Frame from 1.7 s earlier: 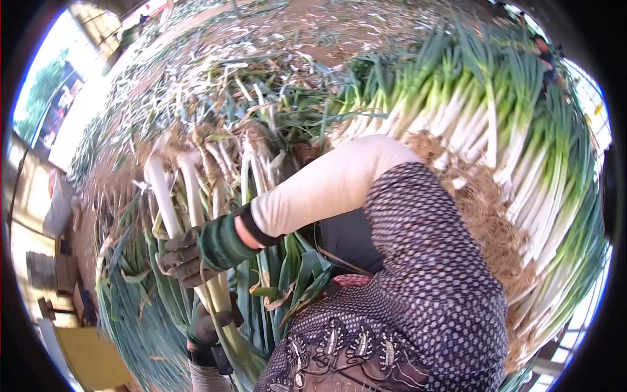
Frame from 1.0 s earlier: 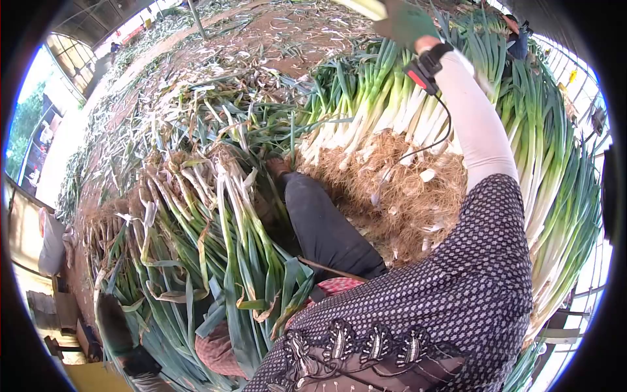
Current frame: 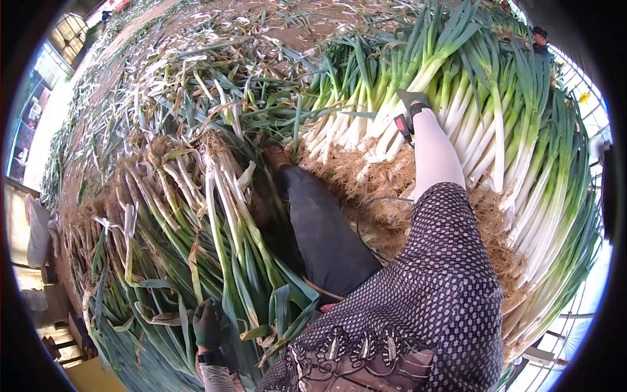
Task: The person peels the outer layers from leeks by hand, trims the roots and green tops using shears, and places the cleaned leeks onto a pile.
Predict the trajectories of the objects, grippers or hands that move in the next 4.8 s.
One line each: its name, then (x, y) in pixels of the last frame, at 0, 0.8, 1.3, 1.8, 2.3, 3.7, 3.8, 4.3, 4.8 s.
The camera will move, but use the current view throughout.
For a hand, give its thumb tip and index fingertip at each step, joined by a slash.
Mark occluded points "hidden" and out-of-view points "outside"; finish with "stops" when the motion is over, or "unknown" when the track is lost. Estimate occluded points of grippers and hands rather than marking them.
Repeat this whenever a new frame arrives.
bunch of long leeks: (230, 225) (230, 225) (232, 237) (237, 253) (223, 276) (216, 268) (213, 272) (181, 309) (144, 359)
left hand: (208, 304)/(212, 302) (208, 301)/(209, 296) (240, 255)/(217, 247) (239, 270)/(236, 267) (189, 290)/(191, 282) (219, 285)/(219, 274) (227, 302)/(226, 294) (176, 335)/(172, 317) (152, 357)/(148, 337)
right hand: (396, 91)/(415, 95) (443, 88)/(448, 100) (366, 132)/(373, 119) (247, 243)/(252, 238) (251, 233)/(263, 219) (229, 271)/(218, 266) (224, 277)/(214, 273) (207, 297)/(208, 282) (151, 354)/(143, 341)

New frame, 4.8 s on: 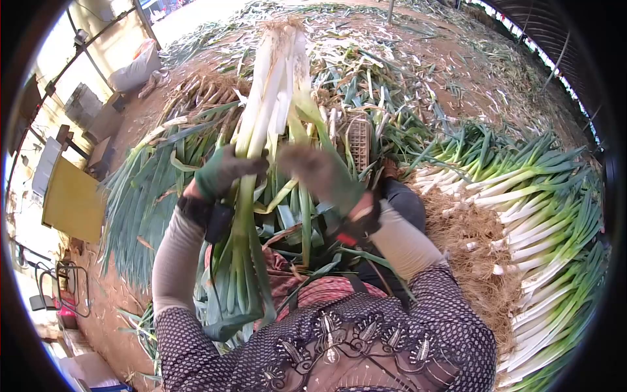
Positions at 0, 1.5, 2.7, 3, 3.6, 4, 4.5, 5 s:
bunch of long leeks: (250, 162) (286, 206) (287, 216) (296, 217) (297, 220) (267, 205) (209, 135) (143, 154)
handful of leek skins: hidden (340, 142) (400, 122) (373, 156) (368, 154) (345, 217) (350, 88) hidden
left hand: (264, 165)/(267, 157) (293, 217)/(282, 202) (295, 228)/(282, 210) (308, 228)/(290, 213) (308, 234)/(292, 214) (283, 213)/(280, 197) (211, 133)/(225, 119) (119, 38)/(122, 28)
right hand: (290, 153)/(286, 145) (335, 142)/(335, 127) (392, 110)/(392, 108) (358, 149)/(354, 138) (359, 131)/(365, 121) (349, 229)/(344, 233) (334, 14)/outside (312, 242)/(303, 229)

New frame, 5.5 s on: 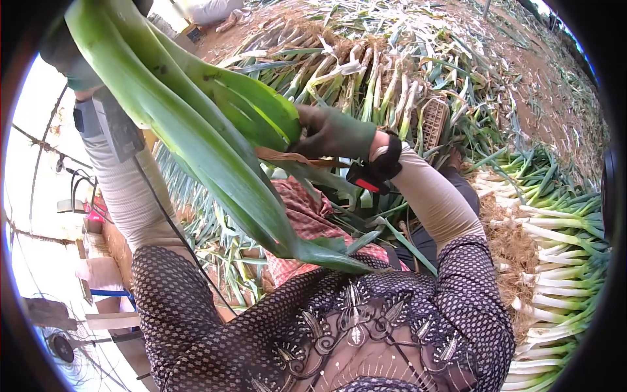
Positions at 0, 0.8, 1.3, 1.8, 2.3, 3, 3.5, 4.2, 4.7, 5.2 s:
bunch of long leeks: (147, 73) (151, 78) (202, 63) (352, 131) (594, 187) (563, 195) (563, 195) (563, 195) (563, 195) hidden
metal trimming tool with hose: hidden hidden hidden hidden hidden (403, 231) (403, 231) (424, 208) (427, 156) (413, 180)
thin green leek: hidden hidden hidden hidden hidden hidden (412, 164) (412, 164) (440, 150) (421, 156)
thick leafy leek: hidden hidden hidden hidden hidden hidden hidden (363, 119) (366, 124) (369, 132)
right hand: (293, 154)/(273, 123) (349, 159)/(348, 160) (435, 32)/outside (383, 160)/(387, 138) (582, 175)/(583, 170) (579, 254)/(572, 249) (498, 173)/(498, 171) (422, 212)/(423, 215) (424, 194)/(431, 184) (406, 189)/(411, 183)

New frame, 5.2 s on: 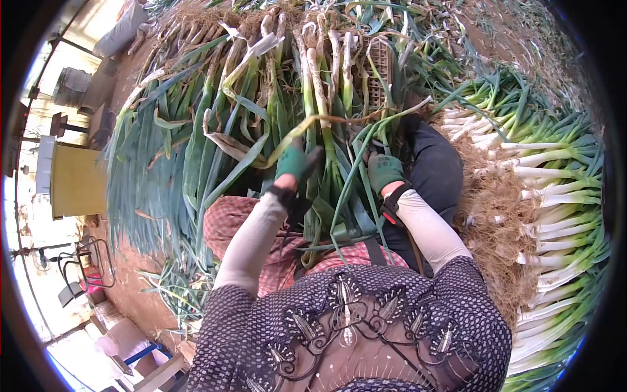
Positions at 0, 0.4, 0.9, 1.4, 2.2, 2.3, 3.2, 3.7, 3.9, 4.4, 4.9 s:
metal trimming tool with hose: (375, 152) (381, 144) (347, 179) (326, 108) (334, 119) (346, 110) (386, 125) (353, 172) (343, 181) (319, 127) (317, 115)
thin green leek: (377, 122) (375, 126) (379, 158) hidden hidden hidden hidden hidden hidden hidden hidden
thick leafy leek: (310, 113) (310, 123) (311, 130) (312, 126) (323, 135) (334, 136) hidden hidden hidden hidden hidden
leek with brownish stem: hidden hidden hidden hidden hidden hidden (342, 132) (306, 118) (302, 119) (300, 112) (302, 118)
left hand: (317, 151)/(304, 145) (315, 141)/(318, 142) (315, 143)/(321, 146) (314, 145)/(320, 155) (331, 152)/(336, 155) (342, 155)/(348, 158) (358, 166)/(339, 149) (314, 145)/(309, 137) (315, 149)/(296, 127) (318, 158)/(305, 134) (314, 154)/(310, 154)
right hand: (370, 165)/(373, 155) (373, 152)/(379, 137) (363, 212)/(369, 198) (327, 125)/(342, 121) (325, 135)/(330, 132) (339, 133)/(340, 130) (375, 135)/(382, 135) (364, 201)/(372, 193) (357, 211)/(365, 203) (327, 148)/(338, 144) (327, 140)/(336, 138)

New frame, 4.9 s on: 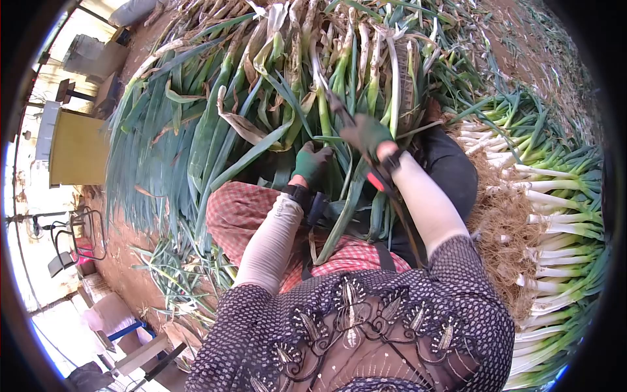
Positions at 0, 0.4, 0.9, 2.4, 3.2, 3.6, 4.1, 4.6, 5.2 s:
metal trimming tool with hose: (339, 108) (398, 166) (415, 104) (381, 156) (369, 77) (383, 123) (444, 104) (414, 129) (397, 158)
leek with brownish stem: (322, 108) (341, 107) (371, 102) hidden hidden hidden hidden hidden hidden
leek with loose white skin: hidden hidden (342, 81) (360, 105) (357, 118) (368, 131) (427, 119) (402, 126) (402, 126)
leek with bent green leaf: hidden hidden hidden hidden hidden hidden (380, 104) (369, 102) (371, 117)
left hand: (330, 147)/(326, 146) (348, 139)/(349, 132) (356, 113)/(340, 100) (371, 147)/(349, 127) (366, 155)/(353, 143) (375, 173)/(365, 155) (383, 148)/(368, 138) (369, 140)/(366, 139) (372, 159)/(368, 148)
right hand: (346, 135)/(355, 133) (392, 197)/(401, 186) (405, 111)/(405, 118) (380, 184)/(393, 181) (367, 96)/(375, 105) (373, 137)/(374, 139) (433, 128)/(431, 122) (409, 154)/(421, 154) (393, 180)/(408, 187)

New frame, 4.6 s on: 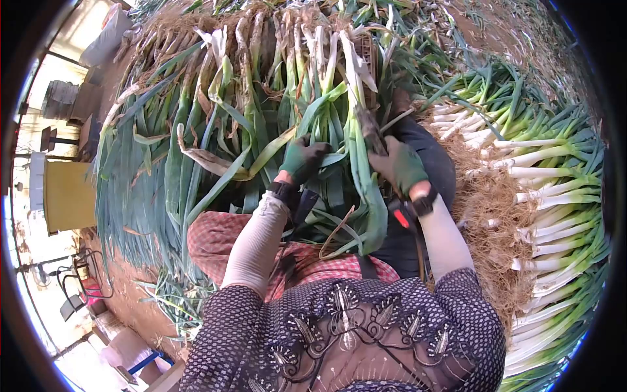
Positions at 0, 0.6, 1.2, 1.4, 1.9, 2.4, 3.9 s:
metal trimming tool with hose: (370, 129) (355, 163) (350, 120) (349, 96) (355, 125) (317, 80) (393, 127)
leek with bent green leaf: (321, 110) (325, 125) (329, 123) (330, 122) (346, 102) (337, 70) (337, 70)
slender leek: hidden hidden hidden hidden (293, 104) (292, 109) (368, 145)
left hand: (329, 149)/(326, 148) (332, 168)/(329, 157) (334, 174)/(331, 163) (336, 177)/(332, 165) (348, 156)/(350, 145) (296, 166)/(290, 156) (354, 182)/(351, 180)
right hand: (368, 157)/(383, 153) (353, 187)/(374, 190) (343, 135)/(367, 144) (339, 104)/(359, 116) (350, 145)/(372, 142) (307, 96)/(320, 97) (381, 145)/(389, 147)

